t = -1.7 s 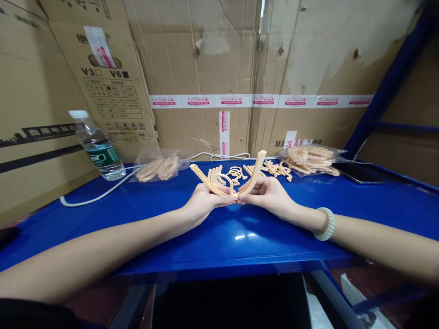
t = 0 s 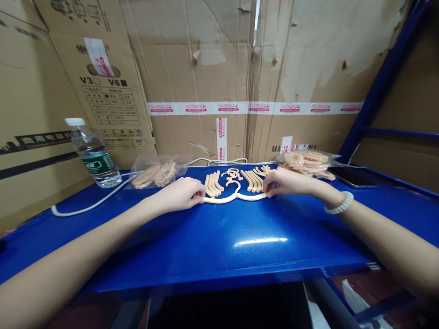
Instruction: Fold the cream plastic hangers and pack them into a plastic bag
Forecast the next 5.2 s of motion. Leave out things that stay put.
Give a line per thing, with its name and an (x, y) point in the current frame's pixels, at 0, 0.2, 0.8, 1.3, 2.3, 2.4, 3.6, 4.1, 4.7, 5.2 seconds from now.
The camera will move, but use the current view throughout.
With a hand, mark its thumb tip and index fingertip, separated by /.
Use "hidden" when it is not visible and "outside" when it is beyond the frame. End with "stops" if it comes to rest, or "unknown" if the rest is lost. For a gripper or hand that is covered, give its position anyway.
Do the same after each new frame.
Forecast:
cream plastic folding hanger: (236, 195) (239, 200) (233, 186) stops
cream plastic hanger arm: hidden hidden hidden hidden hidden hidden hidden (210, 175) (219, 190) (215, 195)
cream plastic hanger hook: hidden hidden hidden hidden hidden hidden (232, 166) (231, 167) (245, 164) (242, 185)
left hand: (200, 199)/(201, 204) (203, 204)/(202, 208) (203, 189)/(203, 191) (199, 188)/(203, 189) (199, 181)/(205, 181) (200, 178)/(206, 180) (206, 180)/(206, 180) (203, 172)/(210, 176) (223, 187)/(225, 190) (226, 205)/(220, 188)
right hand: (270, 195)/(268, 197) (273, 200)/(272, 201) (264, 186)/(261, 188) (268, 181)/(265, 182) (261, 169)/(266, 168) (260, 168)/(266, 167) (233, 170)/(234, 168) (229, 170)/(232, 168) (243, 169)/(245, 169) (243, 182)/(235, 183)

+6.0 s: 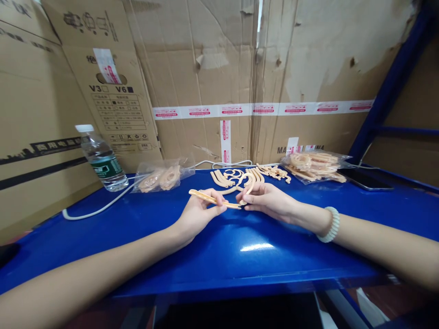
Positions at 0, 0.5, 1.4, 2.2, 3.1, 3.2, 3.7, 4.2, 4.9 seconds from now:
cream plastic hanger hook: (249, 186) (246, 189) (249, 188) (238, 186) (230, 185) (230, 185) (233, 186) (235, 190) (240, 198)
cream plastic hanger arm: hidden hidden hidden hidden (265, 164) (269, 159) (260, 191) (259, 186) (255, 194)
left hand: (229, 207)/(220, 207) (230, 209)/(224, 212) (230, 210)/(225, 213) (242, 215)/(230, 204) (238, 209)/(228, 202) (238, 210)/(228, 202) (240, 216)/(230, 205) (240, 220)/(232, 211) (241, 225)/(236, 215)
right hand: (241, 199)/(244, 198) (238, 204)/(243, 203) (236, 205)/(244, 202) (234, 199)/(236, 202) (260, 160)/(260, 162) (268, 152)/(267, 155) (257, 193)/(256, 187) (249, 207)/(244, 182) (245, 220)/(241, 205)

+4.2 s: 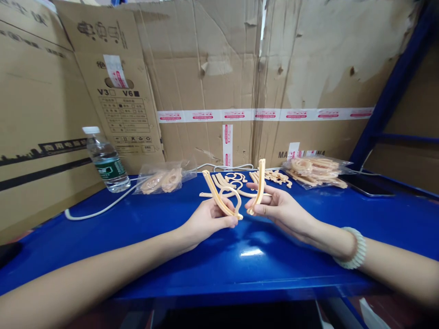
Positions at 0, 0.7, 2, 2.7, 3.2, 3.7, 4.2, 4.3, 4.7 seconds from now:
cream plastic hanger arm: (217, 198) (224, 204) (218, 199) (210, 199) (224, 200) stops
cream plastic hanger hook: (237, 194) (242, 202) (243, 191) (237, 187) (244, 181) stops
cream plastic hanger arm: (261, 190) (257, 198) (264, 195) (262, 195) (258, 199) stops
left hand: (241, 224)/(234, 215) (243, 229)/(238, 219) (242, 217)/(233, 209) (236, 208)/(223, 205) (213, 196)/(209, 190) (208, 201)/(209, 204) (213, 201)/(217, 199) stops
right hand: (251, 211)/(246, 186) (247, 224)/(243, 209) (243, 217)/(249, 210) (251, 207)/(253, 200) (270, 199)/(271, 199) (267, 201)/(267, 199) (269, 202)/(272, 201) stops

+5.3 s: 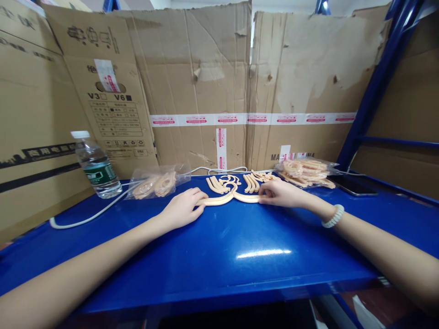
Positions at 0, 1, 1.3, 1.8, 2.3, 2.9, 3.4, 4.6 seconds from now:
left hand: (202, 204)/(208, 201) (202, 203)/(205, 200) (202, 203)/(205, 202) (201, 203)/(205, 202) (201, 203)/(205, 202) (200, 203)/(204, 201) (200, 204)/(204, 201) (208, 189)/(220, 190)
right hand: (259, 201)/(262, 199) (266, 201)/(267, 199) (266, 200)/(267, 199) (267, 201)/(266, 199) (268, 201)/(266, 199) (268, 201)/(265, 199) (268, 202)/(265, 199) (245, 174)/(242, 175)

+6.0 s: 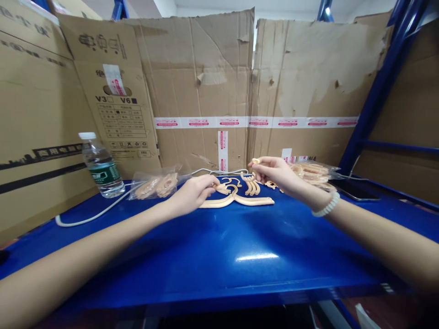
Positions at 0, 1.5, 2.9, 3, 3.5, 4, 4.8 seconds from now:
cream plastic hanger arm: (219, 187) (210, 209) (213, 215) (213, 215) (213, 215) (216, 209) (213, 202)
cream plastic hanger hook: (253, 164) (246, 191) (245, 195) (245, 195) (246, 196) (243, 198) (231, 194)
left hand: (212, 188)/(219, 190) (226, 214)/(213, 215) (228, 218)/(217, 222) (229, 218)/(218, 222) (232, 219)/(223, 219) (227, 215)/(219, 209) (234, 218)/(223, 209)
right hand: (249, 165)/(249, 169) (239, 205)/(240, 207) (235, 212)/(242, 211) (235, 212)/(241, 211) (235, 214)/(242, 212) (232, 216)/(241, 216) (248, 191)/(246, 191)

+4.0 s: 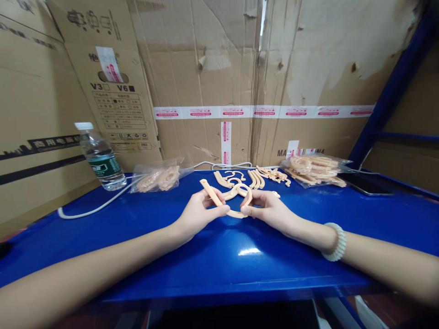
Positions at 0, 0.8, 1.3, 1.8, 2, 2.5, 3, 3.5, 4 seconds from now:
cream plastic hanger arm: (219, 203) (216, 196) stops
cream plastic hanger hook: (248, 192) (235, 188) (235, 187) (233, 187) (232, 187) (225, 192) (224, 201) stops
cream plastic hanger arm: (252, 180) (253, 178) (252, 178) (252, 179) (250, 187) (233, 185) (246, 188) (248, 190) (250, 189)
left hand: (231, 209)/(222, 203) (239, 212)/(227, 203) (239, 212)/(228, 203) (238, 210)/(226, 201) (238, 210)/(226, 200) (236, 215)/(225, 202) stops
right hand: (237, 211)/(246, 210) (252, 185)/(250, 185) (252, 184)/(249, 186) (262, 169)/(258, 169) (253, 180)/(249, 184) (244, 202)/(240, 183) (238, 213)/(236, 203) stops

